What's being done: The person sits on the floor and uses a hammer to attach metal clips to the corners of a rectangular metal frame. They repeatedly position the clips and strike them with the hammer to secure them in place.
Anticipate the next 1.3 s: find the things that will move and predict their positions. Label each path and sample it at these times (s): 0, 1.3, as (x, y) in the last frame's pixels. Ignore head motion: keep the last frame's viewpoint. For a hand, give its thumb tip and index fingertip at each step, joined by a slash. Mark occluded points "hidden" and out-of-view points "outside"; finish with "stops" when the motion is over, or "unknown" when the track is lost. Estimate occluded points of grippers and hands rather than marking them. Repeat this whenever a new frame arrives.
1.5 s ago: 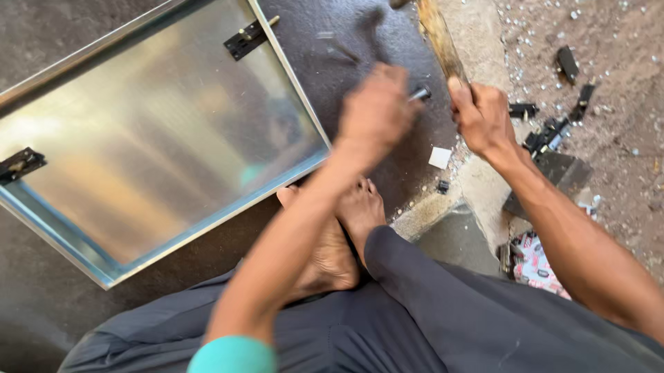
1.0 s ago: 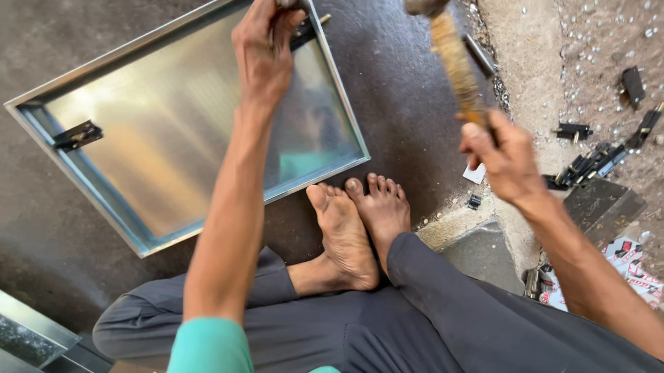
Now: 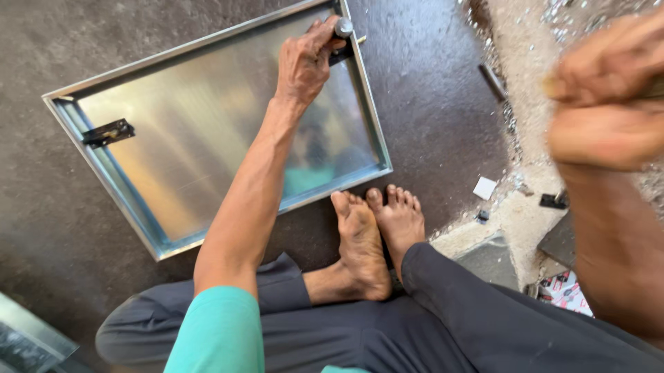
rectangular metal tray frame: (218, 130) (288, 131)
short thick metal punch: (342, 30) (464, 142)
left hand: (335, 38)/(340, 17) (332, 197)/(322, 183)
right hand: (570, 98)/(535, 113) (516, 90)/(518, 89)

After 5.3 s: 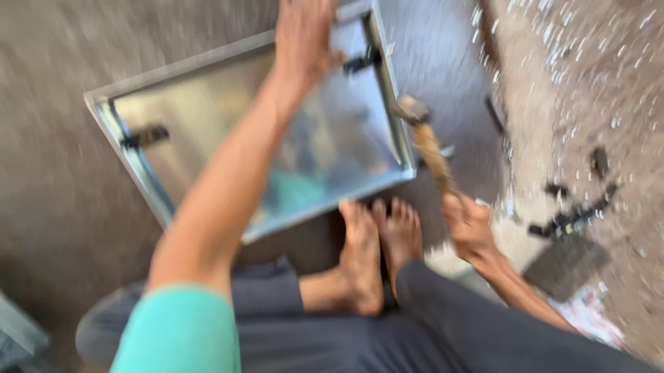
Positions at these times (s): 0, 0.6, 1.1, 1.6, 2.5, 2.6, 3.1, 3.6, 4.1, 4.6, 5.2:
rectangular metal tray frame: (254, 124) (281, 137) outside hidden hidden hidden hidden hidden hidden hidden hidden
rectangular metal tray frame: hidden hidden hidden outside outside outside outside (244, 97) (211, 136) (190, 157) (190, 157)
wooden-handled hammer: (433, 155) (480, 139) stops
black latch clip with brass pin: (600, 162) (600, 162) (600, 162) (600, 162) (600, 162) (600, 162) (600, 162) (600, 162) (598, 170) (646, 173) (315, 206)
left hand: (352, 48)/(330, 18) (358, 196)/(350, 206) outside unknown
right hand: (452, 193)/(453, 209) (392, 202)/(396, 180) (254, 289)/(233, 276) outside outside outside outside (512, 223)/(538, 193) (584, 188)/(584, 188) (634, 180)/(635, 177) (538, 162)/(540, 161)

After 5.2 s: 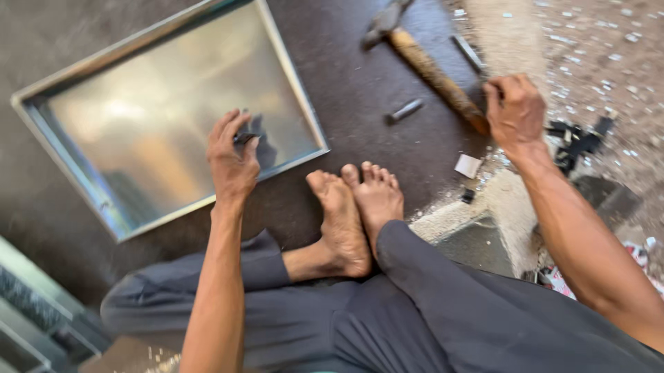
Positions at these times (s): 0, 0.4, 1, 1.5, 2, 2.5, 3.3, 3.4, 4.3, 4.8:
wooden-handled hammer: (427, 70) (427, 70) (427, 70) (427, 70) (427, 70) (427, 70) (427, 70) (427, 70) (359, 109) (421, 160)
black latch clip with brass pin: (245, 137) (222, 147) (220, 129) (251, 121) (263, 112) (260, 111) (267, 102) (265, 102) (275, 107) (289, 117)
left hand: (248, 140)/(245, 121) (222, 165)/(215, 133) (230, 143)/(220, 127) (260, 130)/(248, 106) (267, 123)/(262, 105) (272, 120)/(264, 109) (279, 110)/(272, 100) (280, 109)/(272, 100) (289, 106)/(281, 102) (298, 111)/(289, 98)
right hand: (488, 86)/(491, 86) (506, 93)/(513, 95) (501, 89)/(508, 94) (468, 91)/(468, 88) (339, 124)/(335, 118) (302, 92)/(288, 71) (321, 109)/(333, 100) (371, 92)/(387, 82) (363, 155)/(383, 167) (419, 201)/(427, 207)

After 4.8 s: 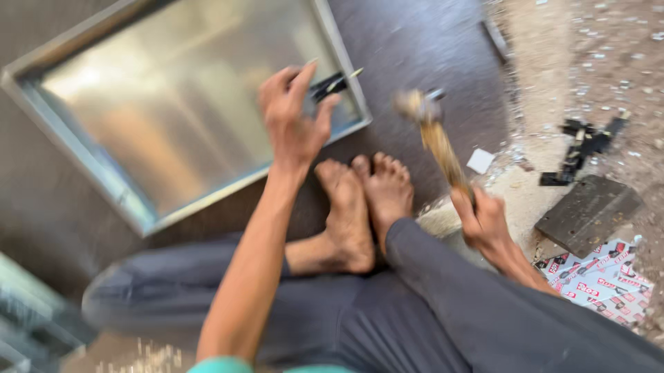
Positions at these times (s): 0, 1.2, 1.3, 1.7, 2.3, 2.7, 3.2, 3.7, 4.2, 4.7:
rectangular metal tray frame: (187, 104) (187, 104) (187, 104) (187, 104) (187, 104) (187, 104) (187, 104) (187, 104) (187, 104) (244, 152)
wooden-handled hammer: (441, 153) (515, 84) (611, 83) (471, 145) (460, 171) (470, 116) (520, 78) (439, 177) (477, 189) (477, 189)
short thick metal punch: (435, 96) (435, 96) (435, 96) (435, 96) (335, 61) (357, 86) (347, 80) (345, 116) (439, 131) (439, 131)
long thin metal punch: (495, 39) (344, 68) (347, 71) (358, 57) (487, 36) stops
black latch clip with brass pin: (330, 86) (330, 86) (330, 86) (330, 86) (330, 86) (330, 86) (330, 86) (350, 91) (366, 94) (365, 137)
left hand: (331, 96)/(325, 80) (341, 75)/(343, 61) (341, 77)/(343, 62) (356, 75)/(357, 59) (341, 76)/(339, 49) (348, 91)/(355, 74) (341, 91)/(345, 71) (339, 121)/(340, 99) (339, 105)/(332, 90) (349, 131)/(339, 114)
right hand: (453, 194)/(457, 202) (508, 167)/(497, 180) (523, 164)/(505, 162) (485, 194)/(483, 215) (478, 211)/(480, 233) (498, 181)/(493, 202) (482, 161)/(472, 162) (462, 209)/(470, 207) (513, 84)/(517, 79) (517, 146)/(517, 147)

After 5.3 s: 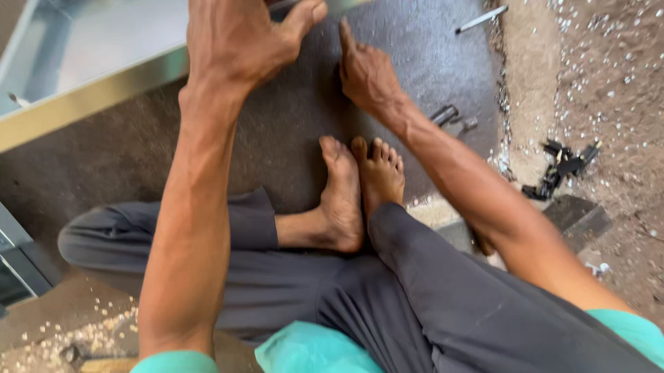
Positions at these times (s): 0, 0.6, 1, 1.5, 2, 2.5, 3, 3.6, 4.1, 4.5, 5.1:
rectangular metal tray frame: (135, 47) (222, 65) (223, 71) (223, 73) (219, 85) (224, 83) (224, 87) (224, 50) outside (223, 55) (223, 55)
wooden-handled hammer: (462, 135) (473, 165) (384, 100) (389, 96) (391, 104) (517, 99) (496, 135) (475, 63) stops
black latch clip with brass pin: (366, 80) (347, 50) stops
left hand: (316, 32)/(294, 18) (338, 105)/(329, 99) (338, 110)/(331, 105) (337, 111)/(330, 106) (329, 72)/(325, 72) (339, 67)/(327, 60) (328, 63)/(326, 60) (334, 85)/(316, 73) (352, 141)/(348, 124) (274, 149)/(264, 142) (354, 121)/(349, 107)
right hand: (347, 69)/(351, 27) (478, 197)/(487, 195) (405, 148)/(409, 162) (407, 144)/(411, 165) (410, 157)/(412, 172) (442, 155)/(439, 158) (424, 164)/(425, 170) (440, 117)/(452, 110) (359, 80)/(372, 42) (495, 118)/(500, 114) (474, 161)/(483, 135)

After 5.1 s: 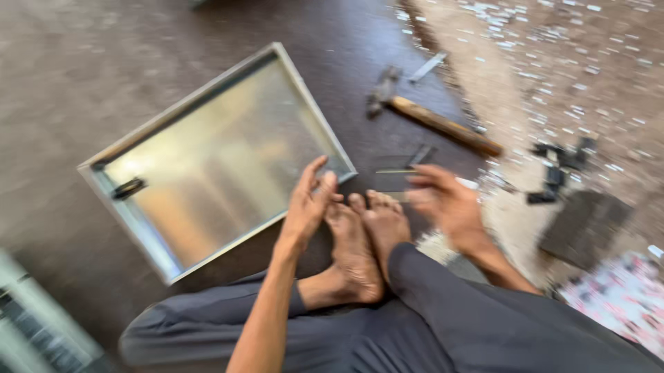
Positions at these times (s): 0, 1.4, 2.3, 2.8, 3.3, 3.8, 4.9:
wooden-handled hammer: (434, 120) (434, 120) (434, 120) (381, 105) (314, 98) (415, 120) (358, 64)
long thin metal punch: (427, 68) (427, 68) (427, 68) (427, 68) (427, 68) (427, 68) (258, 72)
black latch clip with brass pin: (394, 168) (254, 98) (272, 79) (277, 87) (279, 88) hidden (274, 88)
left hand: (318, 183)/(311, 168) (249, 106)/(240, 90) (268, 89)/(258, 80) (271, 93)/(261, 85) (272, 95)/(263, 90) (299, 96)/(293, 80) (265, 81)/(266, 69)
right hand: (437, 190)/(440, 163) (307, 73)/(299, 69) (298, 91)/(304, 81) (393, 138)/(403, 133) (342, 127)/(359, 135) (426, 158)/(430, 178) (371, 109)/(372, 119)

